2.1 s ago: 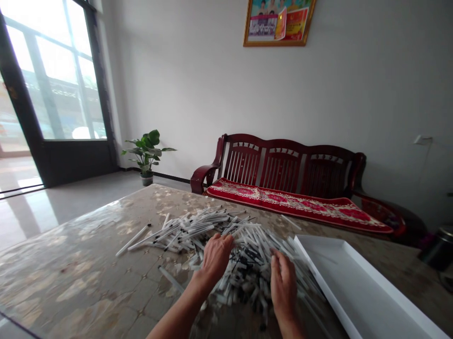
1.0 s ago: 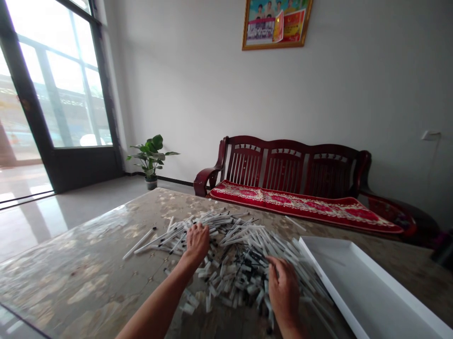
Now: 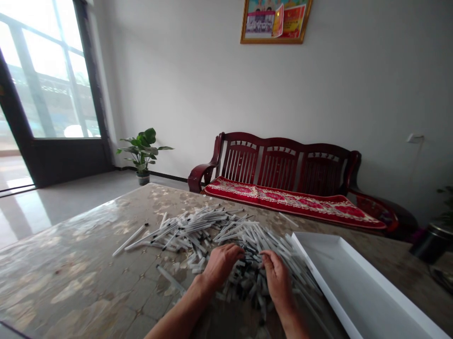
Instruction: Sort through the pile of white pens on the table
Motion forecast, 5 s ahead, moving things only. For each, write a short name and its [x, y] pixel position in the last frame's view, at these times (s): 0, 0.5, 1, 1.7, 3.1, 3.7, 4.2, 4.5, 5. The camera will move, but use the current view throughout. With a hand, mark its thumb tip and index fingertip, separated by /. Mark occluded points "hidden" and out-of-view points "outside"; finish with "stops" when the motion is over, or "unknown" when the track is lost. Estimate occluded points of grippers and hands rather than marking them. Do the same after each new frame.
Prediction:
white pen: hidden [245, 254] [227, 240] [243, 247] [238, 240] stops
left hand: [243, 255]/[244, 257] [247, 259]/[247, 259] [227, 231]/[225, 229] [237, 240]/[232, 242] [234, 234]/[228, 238] stops
right hand: [264, 255]/[258, 255] [258, 257]/[254, 260] [254, 260]/[250, 257] [260, 255]/[256, 260] [258, 243]/[254, 245] stops

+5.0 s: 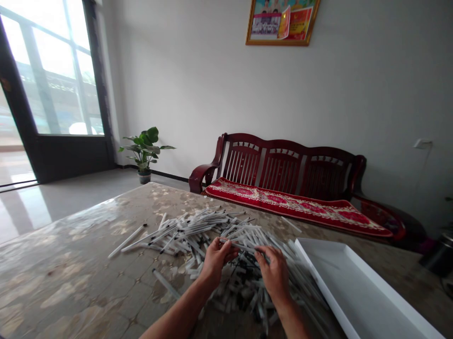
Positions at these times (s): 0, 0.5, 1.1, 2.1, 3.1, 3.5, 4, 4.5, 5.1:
white pen: [238, 245] [220, 239] [220, 238] hidden hidden hidden hidden hidden hidden
left hand: [234, 239]/[227, 243] [216, 228]/[215, 231] [223, 225]/[222, 239] [202, 234]/[206, 235] [235, 240]/[234, 243] [233, 240]/[232, 245] [233, 240]/[232, 245] [233, 241]/[231, 246] [226, 236]/[224, 243]
right hand: [257, 250]/[255, 249] [275, 246]/[273, 248] [262, 253]/[256, 250] [261, 257]/[254, 254] [256, 254]/[254, 268] [256, 255]/[252, 255] [258, 254]/[253, 257] [256, 254]/[252, 258] [256, 257]/[253, 254]

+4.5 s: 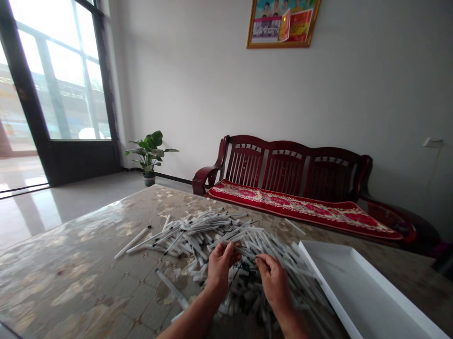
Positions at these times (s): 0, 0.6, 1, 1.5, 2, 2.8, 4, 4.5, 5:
white pen: [241, 251] [237, 249] [239, 250] [219, 239] [239, 253] [244, 252] [240, 249] hidden hidden
left hand: [236, 242]/[234, 247] [228, 238]/[226, 244] [231, 239]/[228, 246] [219, 233]/[218, 238] [232, 240]/[235, 244] [236, 262]/[241, 252] [238, 251]/[241, 254] [219, 232]/[221, 234] [190, 253]/[195, 252]
right hand: [258, 256]/[255, 260] [259, 259]/[255, 256] [259, 258]/[255, 258] [267, 255]/[265, 252] [253, 259]/[248, 266] [265, 256]/[262, 252] [254, 260]/[249, 259] [264, 257]/[262, 249] [264, 259]/[261, 252]

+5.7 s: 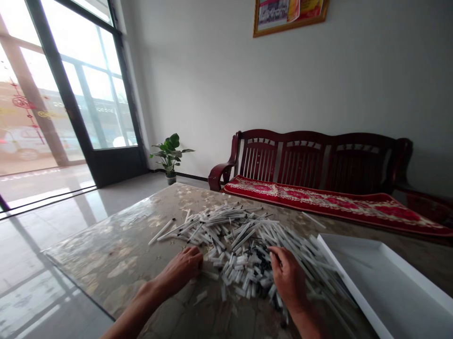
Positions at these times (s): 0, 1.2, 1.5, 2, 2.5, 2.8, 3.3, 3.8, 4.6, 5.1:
white pen: [205, 272] [232, 234] [239, 259] [246, 241] [260, 245] [258, 245] [258, 244] [259, 244] [258, 243] [230, 230]
left hand: [193, 270]/[198, 272] [243, 245]/[239, 252] [247, 270]/[241, 281] [238, 221]/[246, 230] [255, 236]/[255, 241] [256, 238]/[256, 243] [256, 238]/[256, 242] [257, 238]/[256, 242] [255, 236]/[253, 240] [223, 219]/[229, 225]
right hand: [274, 253]/[269, 249] [273, 253]/[266, 251] [271, 253]/[265, 251] [267, 253]/[262, 258] [272, 248]/[270, 261] [271, 249]/[269, 255] [272, 249]/[270, 247] [272, 249]/[270, 248] [277, 248]/[274, 250] [299, 245]/[297, 245]

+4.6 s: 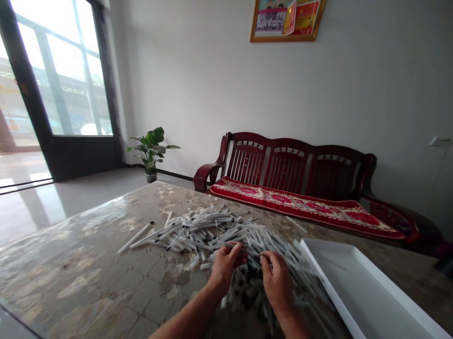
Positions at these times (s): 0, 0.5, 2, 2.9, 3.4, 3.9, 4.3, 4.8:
white pen: [245, 250] [217, 236] hidden hidden hidden hidden hidden hidden
left hand: [242, 243]/[240, 247] [209, 224]/[215, 230] [209, 230]/[207, 225] [210, 231]/[210, 232] [244, 256]/[243, 257] stops
right hand: [264, 255]/[260, 257] [285, 251]/[283, 251] [272, 254]/[268, 250] [269, 255]/[263, 249] [270, 250]/[268, 266] [267, 254]/[266, 261] [269, 252]/[267, 264] [267, 256]/[264, 254]

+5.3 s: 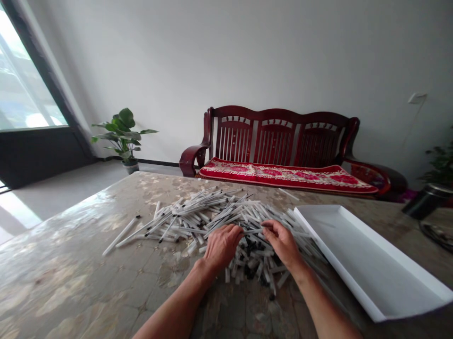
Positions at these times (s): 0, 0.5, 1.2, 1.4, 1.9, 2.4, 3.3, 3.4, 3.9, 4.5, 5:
white pen: hidden hidden hidden [252, 232] [254, 230] [254, 230] [243, 226] [241, 225] [212, 214] [225, 217] hidden
left hand: [242, 234]/[242, 236] [242, 234]/[242, 237] [242, 234]/[241, 237] [240, 233]/[240, 236] [243, 234]/[244, 234] [238, 232]/[241, 231] [237, 224]/[237, 224] [235, 223]/[236, 223] [205, 208]/[204, 211] [223, 219]/[227, 212] [214, 216]/[215, 208]
right hand: [263, 227]/[261, 228] [264, 225]/[264, 238] [263, 226]/[263, 235] [263, 228]/[263, 234] [264, 225]/[260, 227] [269, 221]/[269, 234] [258, 228]/[252, 227] [255, 229]/[250, 228] [266, 225]/[260, 226] [266, 228]/[261, 228] [263, 230]/[259, 223]

